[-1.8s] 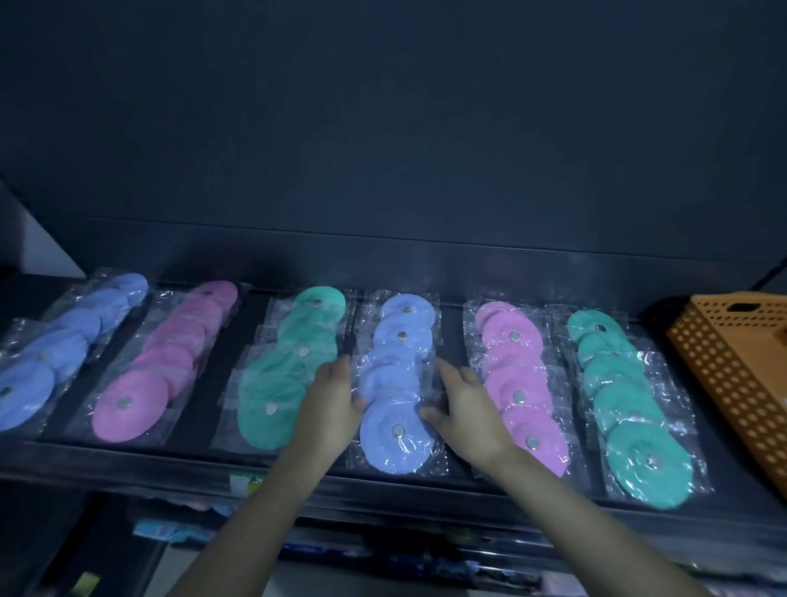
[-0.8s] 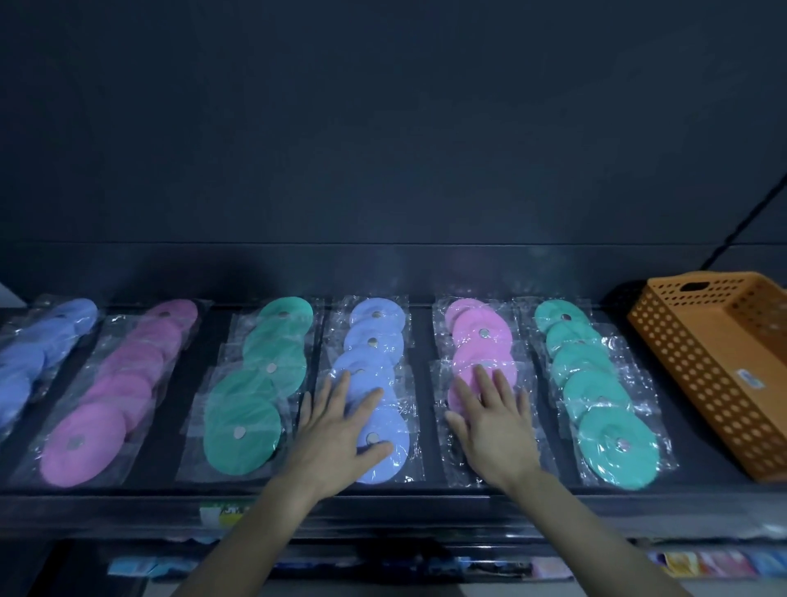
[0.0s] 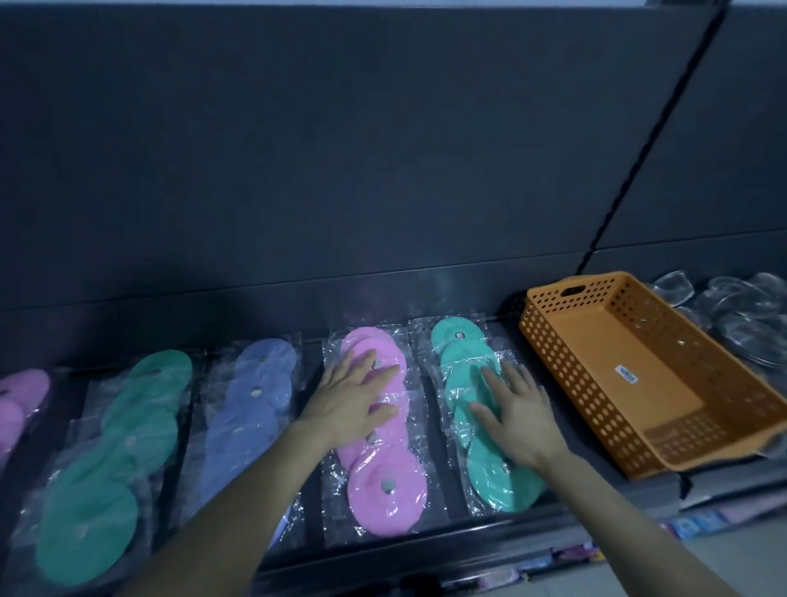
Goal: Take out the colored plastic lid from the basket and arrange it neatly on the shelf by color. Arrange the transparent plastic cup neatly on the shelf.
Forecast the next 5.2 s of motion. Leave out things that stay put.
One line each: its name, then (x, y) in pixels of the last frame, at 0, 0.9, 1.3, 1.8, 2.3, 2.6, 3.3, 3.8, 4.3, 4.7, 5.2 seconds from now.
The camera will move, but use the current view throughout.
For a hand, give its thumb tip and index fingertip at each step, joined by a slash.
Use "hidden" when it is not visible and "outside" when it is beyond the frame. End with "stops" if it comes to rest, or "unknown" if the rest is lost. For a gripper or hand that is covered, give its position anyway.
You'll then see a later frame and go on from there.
orange plastic basket: (639, 369) (639, 369) (639, 369) (631, 369) (600, 376) (586, 380) (543, 381) stops
wide clear shallow dish: hidden hidden hidden (754, 342) (754, 342) (754, 342) (754, 342) (754, 342) (754, 342) (776, 323) outside
wide clear shallow dish: hidden hidden hidden (756, 338) (756, 338) (756, 338) (756, 338) (756, 338) (756, 338) (777, 321) outside
left hand: (394, 404)/(394, 362) (486, 476)/(488, 400) (501, 453)/(483, 384) (524, 437)/(514, 389) (538, 465)/(529, 413) (576, 449)/(563, 411) outside outside/(761, 372) outside/(740, 341) outside/(734, 321) outside
right hand: (472, 398)/(484, 362) (489, 352)/(489, 359) (508, 343)/(497, 330) (634, 427)/(627, 423) (588, 445)/(609, 472) (729, 450)/(707, 438) outside outside (780, 366)/(775, 325) outside outside

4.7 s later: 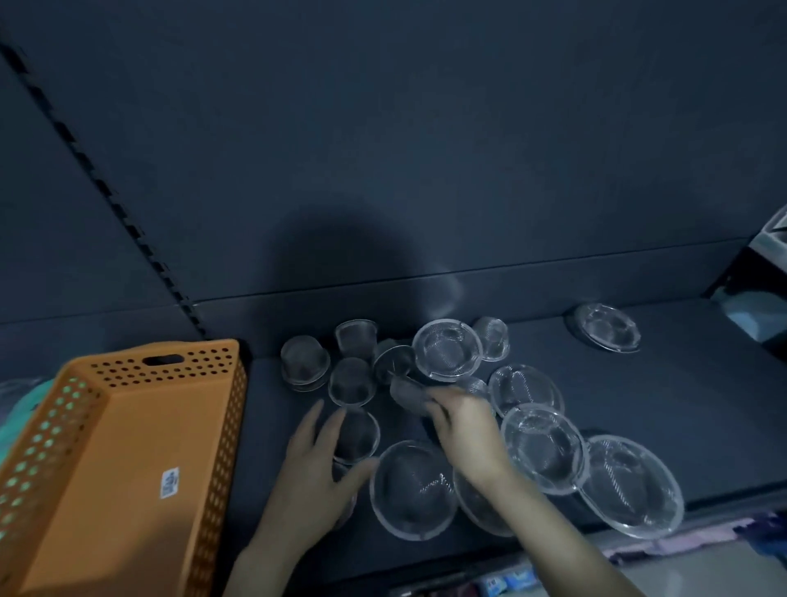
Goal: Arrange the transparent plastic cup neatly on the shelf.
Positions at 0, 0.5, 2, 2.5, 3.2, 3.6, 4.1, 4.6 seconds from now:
wide clear shallow dish: (606, 327) (606, 327) (651, 372) (653, 357) (674, 328) (700, 324) stops
wide clear shallow dish: (416, 396) (565, 344) (610, 384) (606, 385) (627, 346) (619, 337) (630, 332) (627, 335)
wide clear shallow dish: (416, 394) (565, 344) (610, 382) (606, 383) (621, 321) (594, 326) (573, 341) (561, 340)
left hand: (375, 461)/(346, 397) (452, 388)/(438, 362) (568, 389)/(558, 361) (608, 406)/(598, 352) (623, 335)/(599, 295) (595, 345)/(570, 300) (577, 356)/(554, 313) (564, 354)/(549, 315)
right hand: (434, 404)/(426, 412) (592, 322)/(593, 326) (689, 377)/(686, 362) (651, 368)/(654, 334) (670, 340)/(670, 309) (624, 357)/(607, 322) (633, 351)/(619, 317) (631, 357)/(620, 319)

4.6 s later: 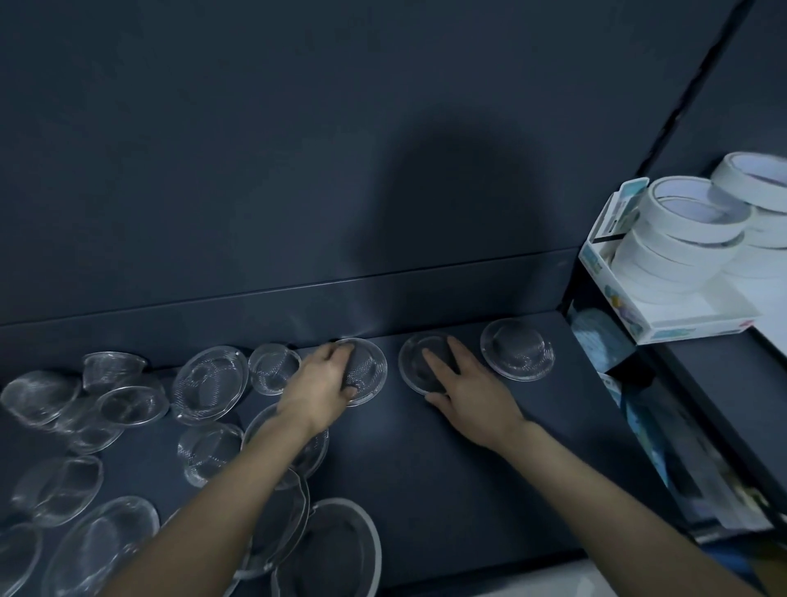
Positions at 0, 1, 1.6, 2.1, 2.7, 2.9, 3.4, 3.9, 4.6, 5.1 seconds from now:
wide clear shallow dish: (210, 383) (211, 389) (170, 377) (211, 383) (349, 434) (354, 430) (352, 435) stops
wide clear shallow dish: (262, 522) (262, 522) (252, 499) (296, 421) (437, 436) (440, 437) (444, 430) (441, 422) stops
wide clear shallow dish: (327, 550) (327, 550) (327, 550) (327, 550) (327, 550) (327, 550) (327, 550) (327, 550) (330, 564) (465, 376)
wide clear shallow dish: (287, 441) (287, 441) (287, 441) (287, 441) (287, 441) (287, 441) (287, 441) (287, 441) (272, 439) (278, 419)
left hand: (354, 386)/(349, 339) (226, 416)/(219, 405) (145, 397)/(151, 405) (169, 390)/(172, 386) (341, 408)/(330, 400) (368, 444)/(341, 383) (367, 460)/(341, 394) (365, 460)/(341, 391) (290, 453)/(276, 400) (299, 429)/(284, 378)
right hand: (426, 391)/(426, 344) (290, 460)/(271, 424) (281, 445)/(276, 429) (342, 412)/(336, 414) (461, 495)/(456, 486) (447, 473)/(447, 430) (441, 454)/(448, 398) (432, 441)/(442, 387) (350, 510)/(352, 524) (501, 387)/(501, 399)

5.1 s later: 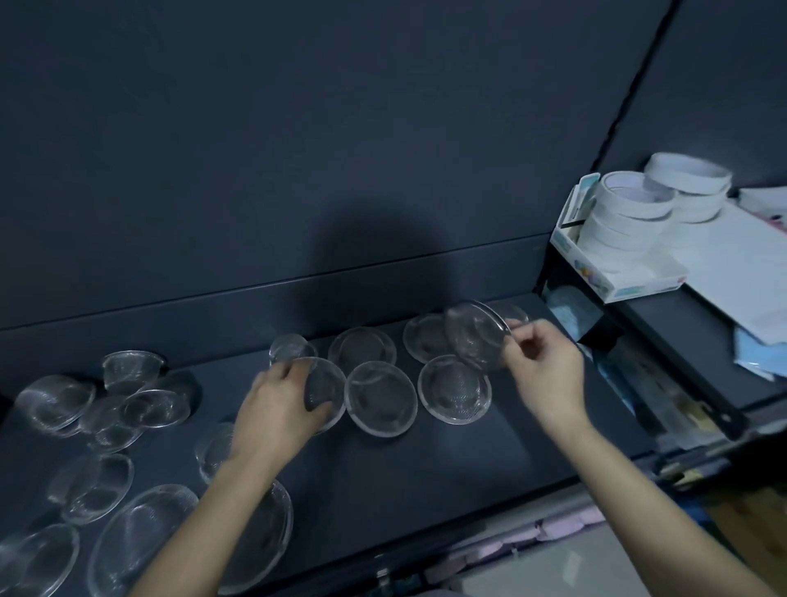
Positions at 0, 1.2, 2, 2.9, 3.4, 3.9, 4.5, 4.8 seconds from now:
wide clear shallow dish: (477, 335) (521, 361) (528, 365) stops
wide clear shallow dish: (310, 394) (386, 369) (491, 395) (567, 426) (569, 420) stops
wide clear shallow dish: (141, 539) (141, 539) (141, 539) (141, 539) (141, 539) (141, 539) (139, 547) (183, 512)
wide clear shallow dish: (250, 535) (250, 535) (250, 535) (250, 535) (250, 535) (250, 535) (234, 539) (282, 515)
left hand: (331, 400)/(311, 358) (399, 380)/(383, 334) (506, 415)/(502, 362) (540, 423)/(533, 376) (445, 416)/(442, 386) (233, 499)/(236, 474) (162, 559)/(155, 485) (197, 532)/(195, 457)
right hand: (507, 341)/(510, 348) (517, 373)/(531, 336) (576, 392)/(574, 367) (559, 428)/(562, 386) (529, 401)/(526, 376) (331, 478)/(335, 438) (209, 575)/(221, 491) (260, 546)/(274, 462)

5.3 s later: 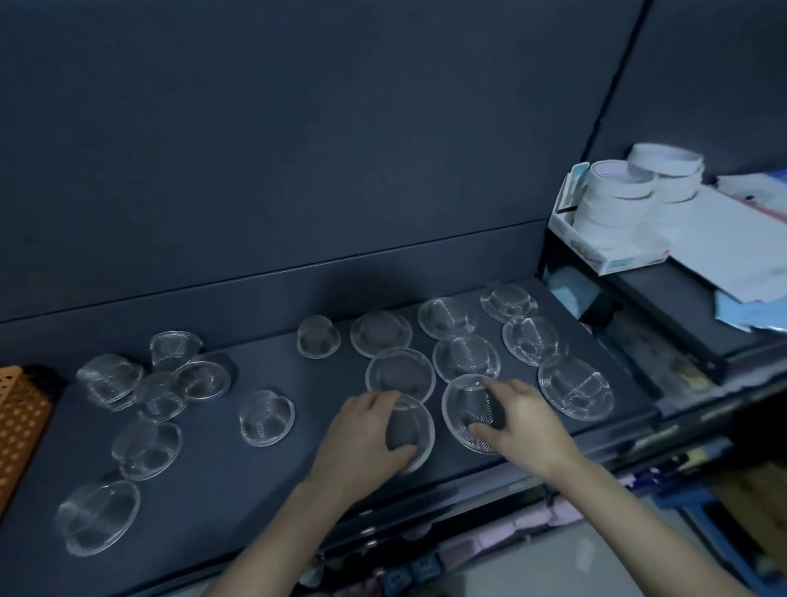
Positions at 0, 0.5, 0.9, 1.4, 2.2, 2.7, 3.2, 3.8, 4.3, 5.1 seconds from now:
wide clear shallow dish: (396, 432) (418, 434) (421, 433) (412, 432) stops
wide clear shallow dish: (478, 412) (495, 412) (492, 413) (499, 409) stops
small clear cup: (148, 447) (148, 447) (148, 447) (148, 447) (166, 452) (194, 485) (185, 498) (191, 499) stops
small clear cup: (266, 416) (266, 416) (266, 416) (266, 416) (260, 428) (271, 463) stops
small clear cup: (160, 396) (160, 396) (160, 396) (160, 396) (160, 396) (160, 396) (160, 396) (160, 396) (162, 392) (134, 439)
small clear cup: (200, 379) (200, 379) (200, 379) (200, 379) (200, 379) (200, 379) (200, 379) (200, 379) (200, 379) (208, 420)
left hand: (414, 442)/(401, 386) (437, 452)/(429, 397) (442, 453)/(426, 392) (328, 444)/(314, 403) (158, 469)/(151, 417) (186, 506)/(190, 446) (161, 521)/(166, 460) (172, 524)/(177, 458) (162, 404)/(156, 373) (133, 454)/(126, 404)
right hand: (467, 424)/(479, 373) (489, 425)/(493, 377) (487, 427)/(488, 379) (402, 421)/(392, 391) (241, 437)/(245, 392) (247, 477)/(250, 426) (248, 480)/(251, 427) (231, 491)/(243, 431) (195, 341)/(211, 361) (204, 437)/(197, 390)

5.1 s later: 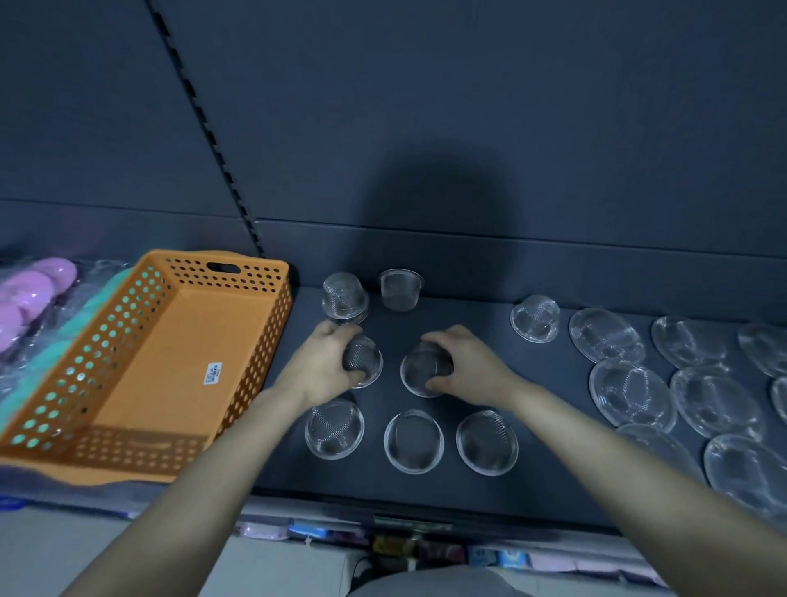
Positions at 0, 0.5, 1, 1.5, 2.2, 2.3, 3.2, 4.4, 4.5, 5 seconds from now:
small clear cup: (425, 368) (416, 382) stops
small clear cup: (535, 318) (535, 318) (531, 316) (490, 353) (479, 384) stops
small clear cup: (344, 295) (344, 295) (346, 296) (347, 299) (333, 300) (329, 300) (350, 299) (421, 321) stops
small clear cup: (400, 289) (400, 289) (400, 289) (400, 289) (400, 289) (400, 289) (419, 286) (479, 333) stops
left hand: (365, 377)/(360, 327) (363, 342)/(342, 312) (365, 310)/(330, 273) (359, 315)/(337, 281) (350, 312)/(321, 280) (347, 310)/(317, 279) (363, 312)/(340, 275) (428, 339)/(424, 296) (430, 340)/(425, 296) (430, 354)/(424, 303)
right hand: (426, 385)/(420, 336) (418, 376)/(419, 341) (523, 320)/(519, 297) (492, 361)/(486, 322) (460, 364)/(467, 326) (446, 350)/(451, 310) (425, 279)/(419, 283) (475, 343)/(490, 326) (473, 344)/(491, 326) (473, 360)/(479, 321)

